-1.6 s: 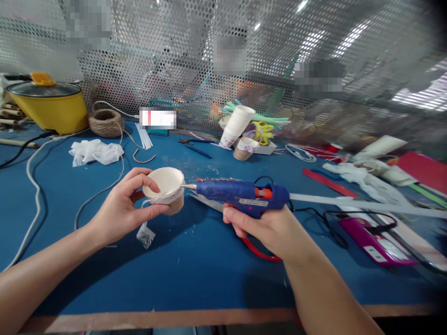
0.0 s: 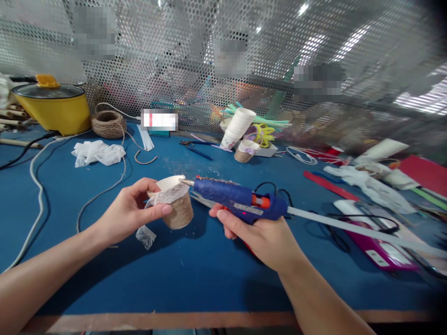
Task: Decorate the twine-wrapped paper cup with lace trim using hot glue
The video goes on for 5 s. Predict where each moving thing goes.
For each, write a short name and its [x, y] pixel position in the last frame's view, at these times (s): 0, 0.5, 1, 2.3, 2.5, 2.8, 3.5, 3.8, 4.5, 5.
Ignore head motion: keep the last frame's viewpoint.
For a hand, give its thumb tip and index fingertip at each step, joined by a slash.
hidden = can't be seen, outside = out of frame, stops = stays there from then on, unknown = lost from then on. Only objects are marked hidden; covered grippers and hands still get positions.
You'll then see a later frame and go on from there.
blue hot glue gun: [241, 200] [238, 199] [239, 199] [248, 191] [250, 191] [253, 193] [253, 193] [251, 194] [249, 195] [247, 193]
twine-wrapped paper cup: [175, 202] [177, 206] [178, 206] [177, 205] [178, 208] [180, 218] [178, 210] [174, 205] [175, 207] [176, 215]
white lace trim strip: [165, 196] [165, 194] [166, 193] [169, 205] [169, 206] [170, 213] [169, 208] [168, 214] [169, 216] [167, 204]
left hand: [173, 206]/[161, 201] [175, 206]/[168, 199] [171, 206]/[168, 197] [170, 217]/[164, 201] [168, 219]/[164, 203] [164, 228]/[163, 209] [165, 220]/[163, 204] [167, 221]/[165, 205] [166, 222]/[166, 207] [163, 216]/[163, 202]
right hand: [216, 209]/[214, 213] [215, 207]/[214, 213] [217, 206]/[215, 211] [224, 202]/[223, 210] [228, 203]/[225, 214] [230, 205]/[226, 216] [230, 206]/[228, 215] [230, 207]/[230, 217] [230, 209]/[232, 219] [228, 205]/[222, 212]

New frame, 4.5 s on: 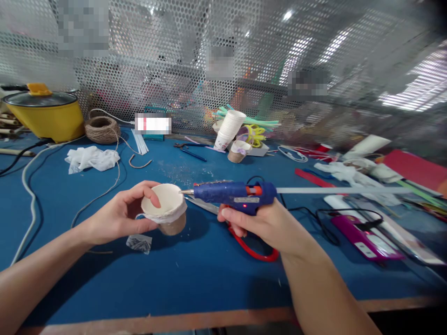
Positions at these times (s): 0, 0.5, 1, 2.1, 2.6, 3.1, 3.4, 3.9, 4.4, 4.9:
blue hot glue gun: [237, 195] [235, 192] [240, 192] [238, 181] [223, 198] [211, 210] [218, 204] [220, 205] [217, 206] [215, 208]
twine-wrapped paper cup: [167, 208] [168, 216] [163, 207] [166, 216] [164, 202] [159, 195] [160, 196] [163, 202] [163, 205] [161, 201]
white lace trim strip: [161, 218] [159, 206] [158, 214] [157, 207] [154, 193] [152, 197] [152, 196] [155, 195] [155, 198] [155, 200]
left hand: [159, 224]/[158, 209] [154, 218]/[155, 204] [155, 219]/[156, 205] [153, 218]/[154, 201] [161, 202]/[151, 201] [162, 202]/[151, 204] [161, 202]/[150, 206] [162, 204]/[151, 206] stops
right hand: [219, 209]/[223, 218] [218, 204]/[214, 212] [220, 206]/[223, 216] [223, 193]/[218, 204] [205, 209]/[202, 214] [192, 218]/[197, 218] [199, 214]/[202, 214] [201, 214]/[203, 219] [199, 217]/[202, 221] [198, 221]/[200, 219]

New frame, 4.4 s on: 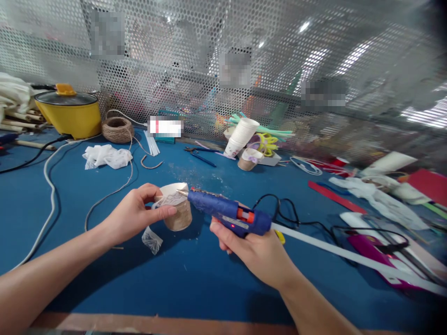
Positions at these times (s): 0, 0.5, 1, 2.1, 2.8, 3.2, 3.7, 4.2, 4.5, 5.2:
blue hot glue gun: [230, 212] [228, 214] [231, 213] [232, 207] [218, 196] [228, 192] [222, 196] [235, 193] [261, 205] [263, 221]
twine-wrapped paper cup: [175, 207] [174, 203] [173, 201] [175, 204] [193, 237] [196, 216] [186, 218] [179, 214] [176, 206] [176, 206]
white lace trim strip: [168, 199] [168, 201] [167, 199] [168, 200] [177, 243] [187, 220] [181, 220] [178, 209] [177, 203] [179, 209]
left hand: [176, 208]/[164, 209] [177, 207]/[163, 209] [176, 205]/[162, 208] [175, 208]/[162, 210] [182, 250]/[192, 212] [182, 227]/[175, 218] [187, 240]/[187, 199] [182, 227]/[180, 196] [173, 217]/[180, 193] [171, 219]/[180, 202]
right hand: [212, 222]/[214, 226] [210, 226]/[211, 224] [212, 222]/[216, 225] [216, 216]/[217, 223] [201, 220]/[203, 212] [206, 211]/[211, 203] [200, 217]/[206, 209] [213, 202]/[212, 203] [237, 218]/[230, 217] [240, 235]/[244, 237]

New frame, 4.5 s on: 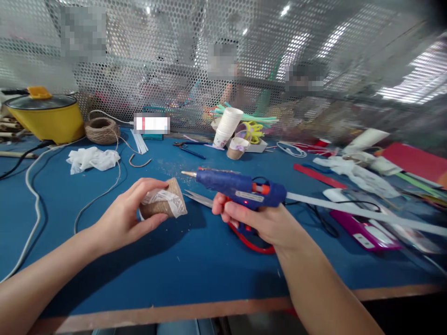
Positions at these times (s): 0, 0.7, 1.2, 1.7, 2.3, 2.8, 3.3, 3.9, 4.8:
blue hot glue gun: [241, 190] [244, 204] [243, 204] [244, 204] [243, 204] [242, 205] [244, 204] stops
white lace trim strip: [164, 197] [166, 203] [166, 203] [166, 204] [166, 204] [166, 204] [167, 204] [168, 209] [170, 213]
left hand: [162, 212]/[166, 188] [159, 213]/[166, 195] [158, 214]/[167, 195] [160, 215]/[168, 197] [160, 215]/[168, 197] [160, 215]/[168, 196] [160, 215]/[168, 197] [159, 217]/[169, 201] [159, 218]/[170, 204]
right hand: [219, 204]/[215, 205] [223, 220]/[228, 221] [222, 220]/[227, 223] [222, 220]/[228, 223] [223, 222]/[230, 226] [223, 221]/[229, 224] [223, 220]/[229, 224] [224, 219]/[227, 223] [227, 219]/[226, 220]

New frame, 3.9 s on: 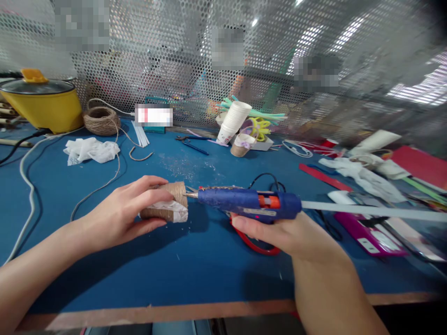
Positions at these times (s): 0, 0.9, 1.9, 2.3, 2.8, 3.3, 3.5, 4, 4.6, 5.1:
blue hot glue gun: [251, 203] [254, 202] [255, 207] [253, 201] [255, 202] [257, 206] [258, 201] [260, 203] [257, 206] [238, 158]
twine-wrapped paper cup: [166, 202] [167, 204] [166, 203] [168, 204] [168, 201] [169, 199] [170, 200] [170, 201] [165, 198] [161, 191]
white lace trim strip: [170, 207] [172, 210] [171, 209] [172, 212] [173, 213] [174, 214] [175, 216] [175, 214] [169, 204] [159, 182]
left hand: [160, 214]/[170, 198] [160, 215]/[172, 201] [160, 215]/[172, 200] [159, 214]/[173, 203] [159, 215]/[174, 202] [159, 212]/[173, 203] [159, 214]/[173, 206] [159, 212]/[174, 202] [159, 213]/[170, 194] [164, 200]/[157, 178]
right hand: [229, 219]/[231, 223] [233, 220]/[231, 220] [233, 226]/[235, 228] [232, 216]/[236, 221] [233, 219]/[237, 223] [237, 222]/[240, 225] [236, 219]/[235, 220] [236, 221]/[238, 223] [240, 225]/[242, 226] [227, 165]/[231, 170]

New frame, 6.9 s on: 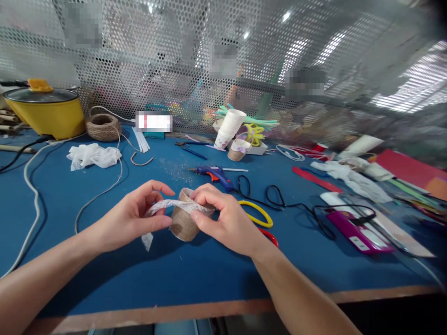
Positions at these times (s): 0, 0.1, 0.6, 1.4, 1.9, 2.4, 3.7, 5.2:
twine-wrapped paper cup: [187, 216] [187, 217] [186, 224] [188, 245] [188, 250] [186, 260] [181, 243] [183, 246]
white lace trim strip: [173, 204] [173, 205] [180, 217] [183, 236] [182, 242] [182, 247] [178, 229] [176, 226]
left hand: [173, 214]/[170, 198] [172, 216]/[170, 203] [172, 210]/[164, 219] [171, 224]/[161, 229] [172, 226]/[161, 231] [174, 230]/[174, 216] [178, 229]/[167, 218] [173, 219]/[167, 226]
right hand: [194, 212]/[202, 217] [194, 214]/[202, 219] [196, 224]/[206, 231] [201, 241]/[216, 245] [200, 247]/[217, 250] [200, 258]/[214, 258] [187, 233]/[191, 233] [184, 234]/[183, 224]

